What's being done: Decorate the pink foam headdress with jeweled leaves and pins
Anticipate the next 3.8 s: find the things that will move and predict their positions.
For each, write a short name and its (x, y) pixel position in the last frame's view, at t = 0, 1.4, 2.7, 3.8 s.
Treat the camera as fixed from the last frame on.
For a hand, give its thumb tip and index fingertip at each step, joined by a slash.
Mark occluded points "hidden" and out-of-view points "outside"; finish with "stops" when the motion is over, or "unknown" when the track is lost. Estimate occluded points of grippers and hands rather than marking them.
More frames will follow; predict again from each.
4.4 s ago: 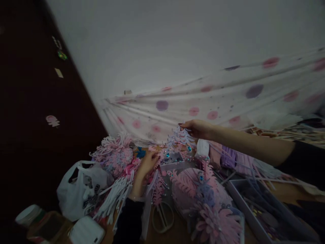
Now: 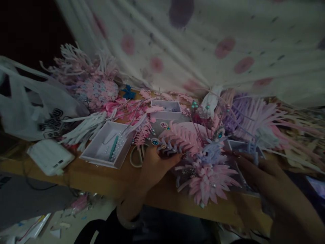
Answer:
lavender leaf with blue jewel: (169, 146) (145, 180) (194, 218) (204, 232)
left hand: (182, 153)/(177, 148) (156, 181)/(139, 171) outside/(193, 214) outside

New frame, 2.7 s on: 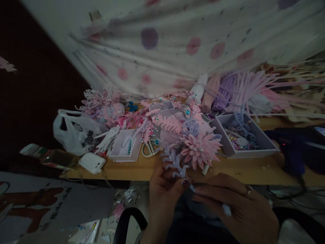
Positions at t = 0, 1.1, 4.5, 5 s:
lavender leaf with blue jewel: (174, 161) (184, 171) (169, 137) (168, 139)
lavender leaf with blue jewel: (227, 211) hidden (230, 152) (222, 159)
left hand: (188, 178)/(177, 163) (211, 191)/(193, 176) (172, 136)/(169, 135) (165, 136)/(160, 131)
right hand: (198, 192)/(194, 189) (197, 188)/(204, 195) (206, 123)/(205, 125) unknown

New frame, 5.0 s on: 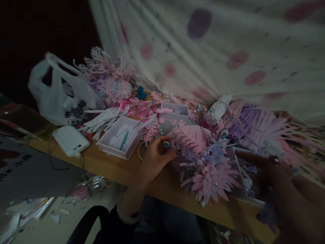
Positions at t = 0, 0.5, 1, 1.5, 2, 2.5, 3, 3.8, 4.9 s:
lavender leaf with blue jewel: (250, 215) (243, 227) (233, 243) (224, 240) (227, 239) (219, 221) (226, 221) outside (209, 237)
left hand: (180, 149)/(172, 139) (229, 235)/(238, 225) (220, 233)/(215, 223) (214, 222)/(211, 228) (220, 229)/(209, 227) (204, 214)/(216, 210) (202, 209)/(209, 205) outside/(199, 237) (210, 228)/(202, 235)

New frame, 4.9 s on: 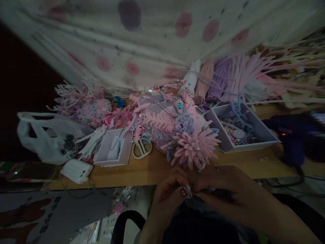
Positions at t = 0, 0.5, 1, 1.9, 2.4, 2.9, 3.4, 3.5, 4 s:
lavender leaf with blue jewel: (192, 195) (195, 190) (205, 190) (206, 198) (201, 193) (206, 193) (208, 189) (208, 189) (211, 185)
left hand: (187, 187)/(190, 196) (187, 185)/(190, 190) (187, 184)/(190, 193) (199, 196)/(188, 196) (187, 178)/(196, 210) (194, 192)/(195, 213) (197, 189)/(194, 189) (195, 186)/(192, 188) (198, 181)/(196, 183)
right hand: (198, 191)/(194, 199) (199, 190)/(198, 201) (201, 193)/(200, 196) (204, 198)/(203, 203) (199, 194)/(197, 194) (207, 194)/(204, 198) (208, 191)/(206, 195) (209, 190)/(206, 193) (211, 186)/(209, 191)

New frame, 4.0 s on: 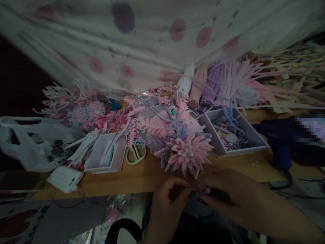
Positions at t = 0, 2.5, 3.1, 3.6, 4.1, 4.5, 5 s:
lavender leaf with blue jewel: (204, 192) (226, 184) (216, 136) (210, 107) (206, 103) (199, 108) (196, 109)
pink foam headdress with flowers: (176, 139) (176, 139) (176, 139) (174, 136) (173, 134) stops
left hand: (191, 188)/(190, 190) (189, 193)/(194, 199) (158, 173)/(157, 170) unknown
right hand: (204, 194)/(202, 199) (221, 181)/(222, 180) unknown

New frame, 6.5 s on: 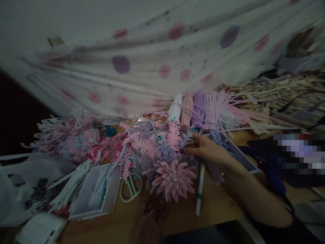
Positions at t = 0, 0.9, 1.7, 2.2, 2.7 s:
left hand: (147, 208)/(148, 195) (147, 208)/(148, 193) (152, 204)/(149, 195) (145, 165)/(141, 162) (151, 165)/(147, 164)
right hand: (182, 153)/(182, 142) (185, 143)/(187, 138) (182, 144)/(185, 141) (181, 153)/(183, 144) (181, 154)/(182, 145)

